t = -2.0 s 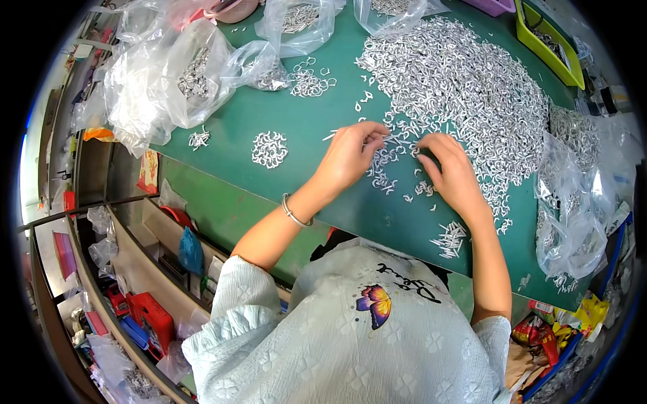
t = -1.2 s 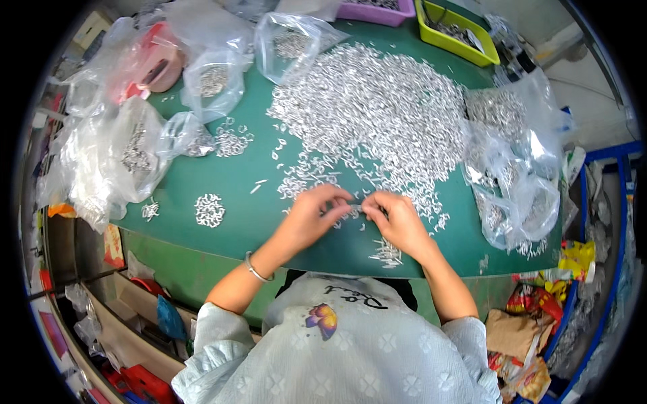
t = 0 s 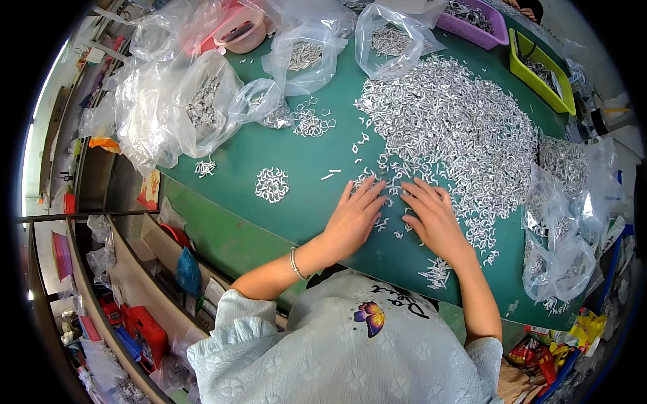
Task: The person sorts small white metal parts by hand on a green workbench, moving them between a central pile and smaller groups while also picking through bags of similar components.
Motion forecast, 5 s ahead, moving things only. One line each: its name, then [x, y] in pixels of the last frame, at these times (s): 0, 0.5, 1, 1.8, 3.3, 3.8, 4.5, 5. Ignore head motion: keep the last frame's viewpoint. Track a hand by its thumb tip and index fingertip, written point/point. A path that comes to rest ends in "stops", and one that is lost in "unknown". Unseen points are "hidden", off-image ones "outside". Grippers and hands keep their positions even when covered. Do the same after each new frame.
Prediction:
left hand: [376, 212]/[385, 198] [382, 192]/[388, 185] [383, 187]/[386, 180] [387, 187]/[390, 181] [390, 191]/[390, 187] [387, 189]/[387, 186] [419, 247]/[419, 243] [419, 251]/[425, 244]
right hand: [408, 216]/[406, 198] [420, 200]/[425, 195] [430, 199]/[433, 197] [407, 192]/[410, 188] [410, 196]/[412, 189] [440, 235]/[444, 232] [450, 239]/[454, 237] [449, 234]/[453, 231]

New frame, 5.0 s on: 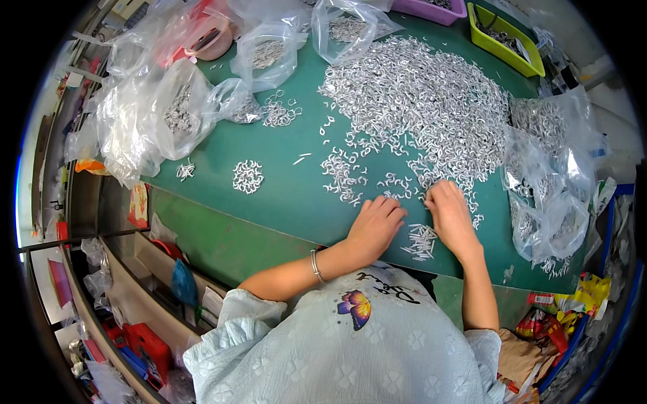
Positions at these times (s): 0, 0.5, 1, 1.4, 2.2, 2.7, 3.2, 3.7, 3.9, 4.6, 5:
left hand: [400, 225]/[404, 217] [402, 225]/[413, 216] [364, 164]/[370, 149] [366, 156]/[368, 150] [366, 157]/[366, 153] [378, 169]/[389, 176] [366, 183]/[374, 178] [366, 170]/[367, 165] stops
right hand: [428, 204]/[431, 200] [434, 227]/[437, 225] [425, 190]/[425, 178] [384, 192]/[386, 167] [411, 146]/[417, 145] [382, 185]/[389, 180] [391, 175]/[387, 157] [387, 158]/[392, 152] [400, 158]/[406, 156] [397, 172]/[401, 166] [391, 160]/[396, 158]

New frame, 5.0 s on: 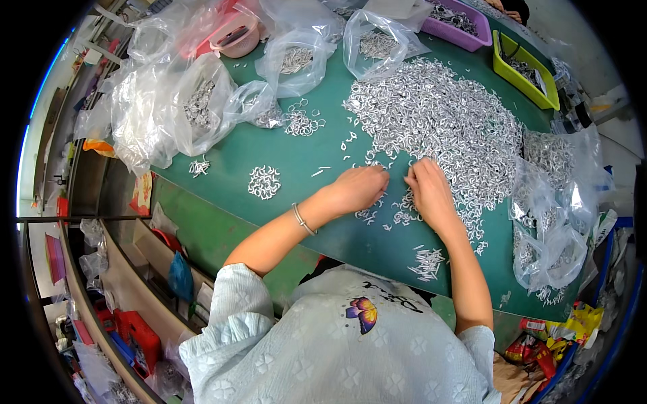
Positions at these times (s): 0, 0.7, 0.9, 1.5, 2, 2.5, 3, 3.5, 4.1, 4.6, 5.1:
left hand: [379, 193]/[381, 186] [379, 191]/[382, 183] [385, 191]/[387, 184] [424, 246]/[424, 243] [413, 253]/[438, 242] [368, 200]/[378, 186] [326, 175]/[324, 171] [338, 170]/[341, 159] [357, 179]/[365, 168] [424, 270]/[429, 264] [402, 266]/[417, 281]
right hand: [408, 181]/[412, 180] [422, 250]/[424, 243] [427, 232]/[429, 217] [441, 249]/[442, 242] [459, 261]/[464, 256] [455, 242]/[457, 235] [420, 229]/[421, 219] [436, 239]/[438, 232] [456, 244]/[455, 240] [455, 252]/[452, 247] [407, 271]/[410, 246]

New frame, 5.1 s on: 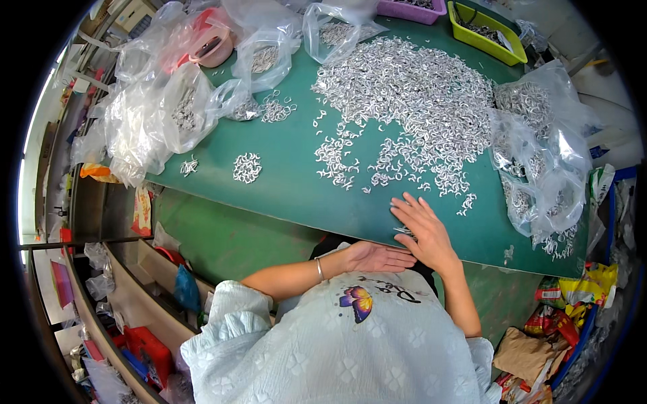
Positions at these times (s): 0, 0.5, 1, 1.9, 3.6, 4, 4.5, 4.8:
bunch of straight white metal pins: [406, 232] [383, 243] [365, 251] [323, 64] hidden hidden hidden hidden
left hand: [393, 235]/[412, 251] [391, 225]/[418, 241] [375, 236]/[379, 250] [318, 53]/[326, 48] [389, 188]/[403, 161] [383, 196]/[394, 172] [385, 180]/[393, 163] [379, 168]/[386, 159]
right hand: [397, 237]/[395, 210] [383, 269]/[375, 250] [413, 246]/[408, 241] [420, 223]/[415, 217] [440, 207]/[460, 180] [395, 202]/[406, 167] [424, 199]/[433, 171] [426, 197]/[430, 179]

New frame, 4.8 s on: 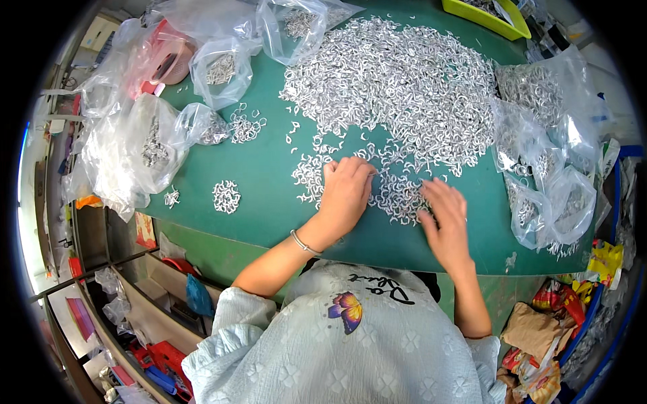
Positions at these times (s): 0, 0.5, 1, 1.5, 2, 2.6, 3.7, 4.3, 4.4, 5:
small handful of straight metal pins: hidden hidden hidden hidden [429, 187] [411, 195] [418, 205] hidden hidden hidden
left hand: [366, 179]/[373, 169] [381, 181]/[382, 169] [379, 181]/[383, 175] [369, 170]/[370, 163] [371, 179]/[372, 173] [329, 160]/[327, 154] [358, 188]/[359, 179] [432, 171]/[444, 146] [430, 173]/[445, 148] [398, 233]/[411, 204]
right hand: [421, 209]/[425, 188] [436, 175]/[442, 176] [439, 166]/[436, 160] [439, 164]/[441, 164] [438, 170]/[424, 176] [399, 191]/[390, 189] [423, 191]/[410, 188] [446, 191]/[432, 190] [445, 191]/[432, 188] [448, 184]/[447, 183]

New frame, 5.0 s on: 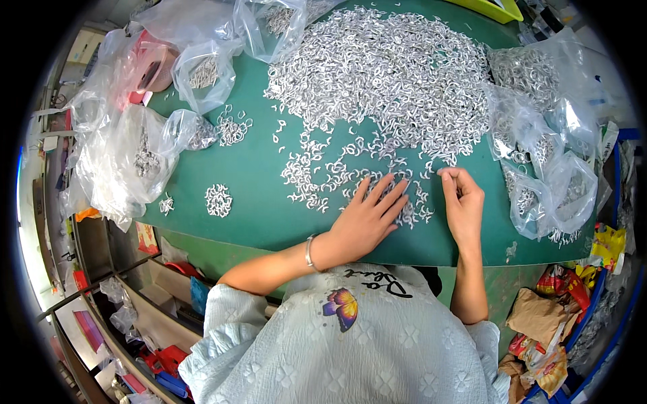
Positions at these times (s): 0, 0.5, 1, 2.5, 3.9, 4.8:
small handful of straight metal pins: hidden hidden hidden [436, 187] [411, 188] [440, 191]
left hand: [393, 227]/[405, 197] [380, 211]/[388, 190] [392, 220]/[398, 203] [385, 174]/[391, 154] [395, 180]/[401, 162] [385, 182]/[389, 161]
right hand: [443, 174]/[441, 174] [439, 177]/[445, 174] [426, 196]/[430, 192] [431, 161]/[421, 160] [423, 165]/[406, 166] [451, 169]/[438, 172]

